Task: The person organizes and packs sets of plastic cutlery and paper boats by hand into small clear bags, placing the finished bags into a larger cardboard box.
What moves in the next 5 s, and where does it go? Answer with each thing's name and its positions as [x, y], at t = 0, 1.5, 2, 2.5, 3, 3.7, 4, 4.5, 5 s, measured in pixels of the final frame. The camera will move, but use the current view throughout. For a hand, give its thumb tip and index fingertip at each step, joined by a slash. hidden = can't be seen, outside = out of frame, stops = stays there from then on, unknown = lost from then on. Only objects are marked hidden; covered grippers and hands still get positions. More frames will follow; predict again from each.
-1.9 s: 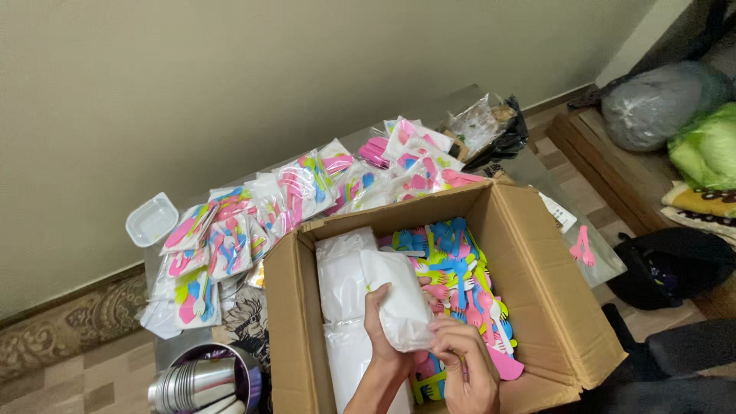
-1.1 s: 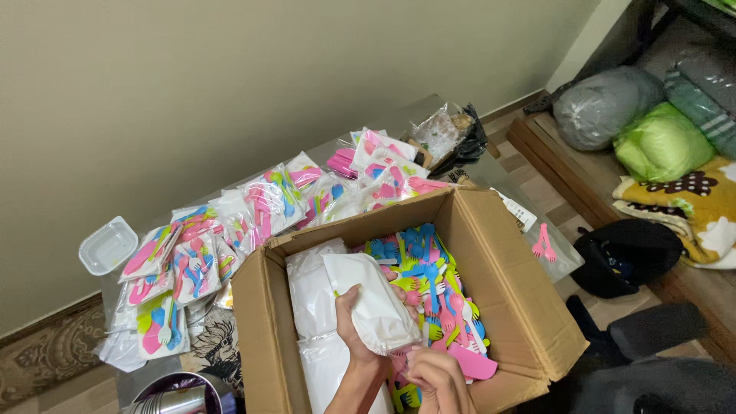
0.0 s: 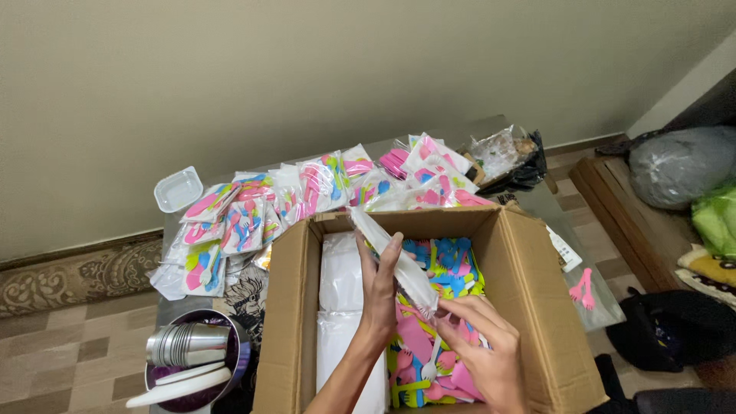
clear plastic bag: [394, 262] [454, 232] [452, 234] [337, 210] [288, 226] [387, 275] [430, 327] [418, 322] [422, 332]
white paper boat: [401, 271] [507, 329] [506, 324] [385, 323] [343, 361] [350, 371] stops
left hand: [398, 242]/[357, 220] [444, 225]/[446, 218] [426, 219]/[429, 207] [267, 211]/[270, 203] [213, 236]/[221, 227] [313, 243]/[319, 244] [402, 287]/[404, 286] [404, 286]/[411, 277] [392, 285]/[396, 268]
right hand: [435, 323]/[437, 305] [537, 358]/[539, 355] [533, 353]/[534, 357] [388, 373]/[394, 350] [356, 405]/[371, 405] [389, 313]/[390, 287] [443, 307]/[449, 289] [444, 295]/[446, 270] [456, 290]/[456, 278]

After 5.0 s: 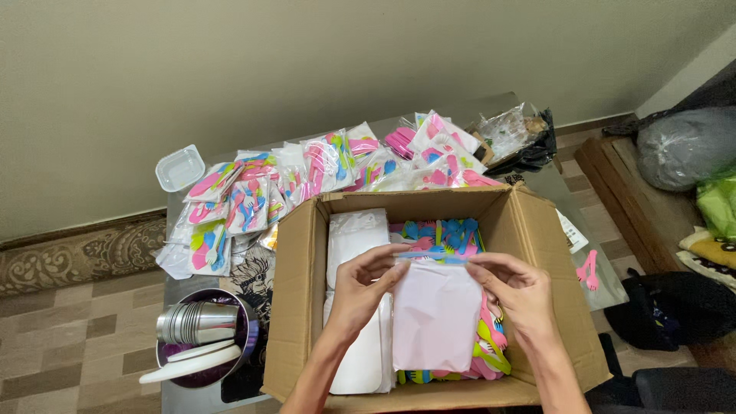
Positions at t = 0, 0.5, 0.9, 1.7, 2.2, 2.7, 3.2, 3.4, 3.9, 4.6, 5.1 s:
clear plastic bag: [436, 313] [433, 289] [427, 285] [417, 298] [417, 297] [416, 300] [412, 296] [415, 290] [423, 293] [433, 293] [434, 292]
left hand: [406, 266]/[410, 249] [391, 252]/[405, 268] [407, 261]/[416, 260] [405, 272]/[410, 268] [408, 272]/[411, 265] [406, 256]/[409, 259] [399, 251]/[394, 249] [398, 248]/[392, 247] [402, 248]/[383, 237] [428, 262]/[424, 257] [420, 257]/[419, 255]
right hand: [470, 271]/[470, 260] [479, 280]/[473, 277] [491, 272]/[487, 262] [469, 296]/[465, 282] [464, 291]/[464, 281] [463, 294]/[463, 284] [457, 291]/[461, 276] [457, 287]/[461, 275] [465, 287]/[469, 260] [468, 275]/[470, 266] [463, 275]/[468, 264]

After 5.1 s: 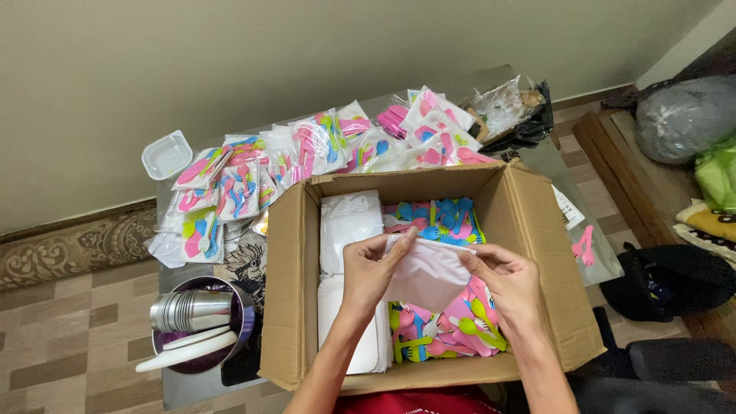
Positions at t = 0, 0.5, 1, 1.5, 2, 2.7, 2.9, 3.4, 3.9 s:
clear plastic bag: [427, 273] [410, 273] [366, 324] [345, 327] [346, 315] stops
clear plastic bag: [238, 191] [238, 191] [238, 191] [238, 191] [236, 187] [238, 194] [227, 195] [365, 225] [434, 273]
white paper boat: [238, 193] [238, 193] [238, 193] [238, 193] [236, 189] [237, 194] [227, 195] [365, 225] [434, 273]
left hand: [413, 238]/[412, 236] [385, 234]/[389, 234] [246, 243]/[272, 241] [158, 224]/[185, 240] [245, 225]/[257, 186] [220, 204]/[230, 212] [204, 196]/[207, 185] [311, 255]/[293, 232] [425, 243]/[429, 243]
right hand: [457, 254]/[462, 244] [450, 267]/[453, 248] [393, 303]/[399, 305] [358, 313]/[378, 304] [411, 319]/[418, 311] [400, 324]/[402, 318] [398, 317]/[397, 313] [429, 224]/[419, 208] [470, 250]/[480, 215]

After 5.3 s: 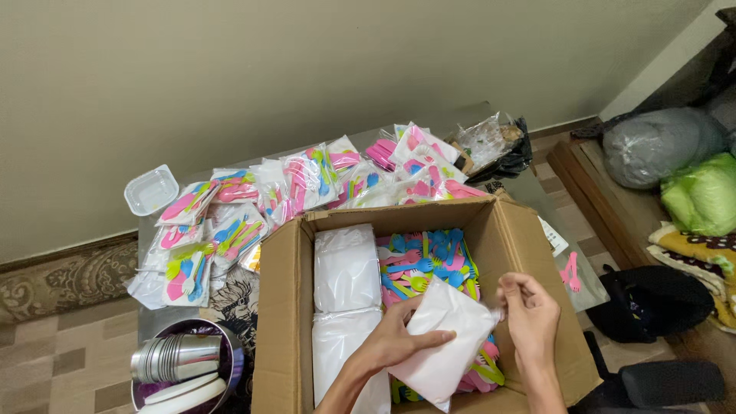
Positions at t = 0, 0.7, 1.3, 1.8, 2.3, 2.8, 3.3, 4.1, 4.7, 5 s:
clear plastic bag: [444, 340] [430, 332] [441, 341] [450, 354] [453, 352] [465, 348] [440, 307] [425, 299] [428, 292] [451, 284]
white paper boat: [444, 340] [430, 332] [441, 341] [450, 353] [453, 352] [465, 348] [444, 311] [431, 305] [432, 301] [451, 292]
left hand: [451, 333]/[447, 311] [440, 326]/[435, 309] [449, 340]/[442, 325] [455, 352]/[453, 334] [454, 352]/[457, 330] [461, 344]/[459, 340] [420, 312]/[448, 305] [430, 319]/[443, 307] [432, 319]/[451, 309] [416, 310]/[417, 256]
right hand: [502, 279]/[498, 279] [463, 294]/[460, 297] [484, 289]/[481, 291] [503, 304]/[503, 301] [513, 309]/[516, 302] [532, 312]/[533, 284] [485, 311]/[479, 297] [486, 321]/[469, 310] [471, 317]/[466, 321] [493, 311]/[486, 311]

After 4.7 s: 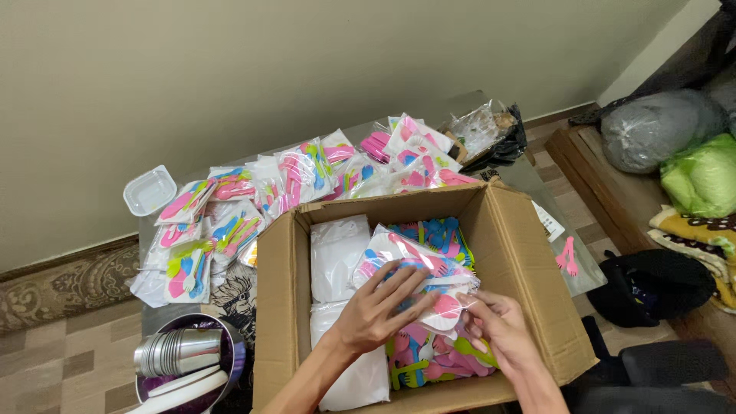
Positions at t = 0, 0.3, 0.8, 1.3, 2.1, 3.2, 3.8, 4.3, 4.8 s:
clear plastic bag: [417, 276] [441, 268] [426, 246] [406, 221] [448, 210] [465, 215] [480, 244] [467, 249] [415, 231]
white paper boat: [422, 284] [442, 276] [452, 273] [490, 295] [495, 294] [456, 314] [346, 274] [328, 253] [328, 253]
bunch of pink, blue and white plastic cutlery: [421, 274] [439, 269] [446, 271] [432, 267] [442, 238] hidden hidden hidden [471, 275]
left hand: [420, 300]/[437, 289] [405, 292]/[406, 241] [373, 220]/[388, 235] [367, 198]/[373, 221] [427, 212]/[430, 204] [435, 238]/[446, 227] [458, 257]/[458, 265] [442, 265]/[446, 262] [352, 228]/[360, 223]
right hand: [462, 300]/[458, 304] [485, 293]/[478, 294] [478, 298]/[475, 293] [516, 315]/[522, 325] [518, 314]/[521, 304] [472, 318]/[477, 301] [360, 328]/[364, 308] [361, 301]/[373, 270] [496, 272]/[474, 262]

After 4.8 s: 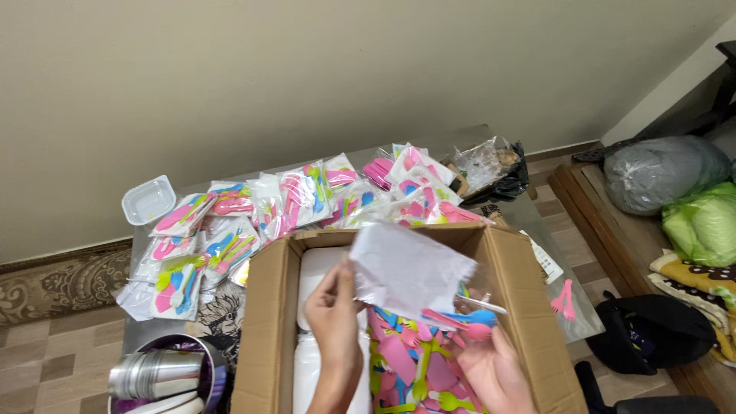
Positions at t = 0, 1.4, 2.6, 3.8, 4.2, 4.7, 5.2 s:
clear plastic bag: [411, 273] [383, 289] [392, 318] [396, 316] [400, 328] [393, 329] [372, 329]
bunch of pink, blue and white plastic cutlery: [466, 319] [431, 326] [434, 321] [447, 330] [454, 336] [449, 333] [442, 335]
left hand: [347, 266]/[355, 260] [325, 283]/[340, 279] [399, 337]/[389, 330] [392, 333]/[389, 331] [391, 332]/[391, 329] [426, 351]/[424, 330] [423, 351]/[425, 330]
right hand: [492, 318]/[470, 306] [440, 345]/[439, 330] [460, 332]/[449, 322] [473, 344]/[457, 337] [467, 342]/[461, 330] [463, 341]/[463, 325] [451, 349]/[450, 332]

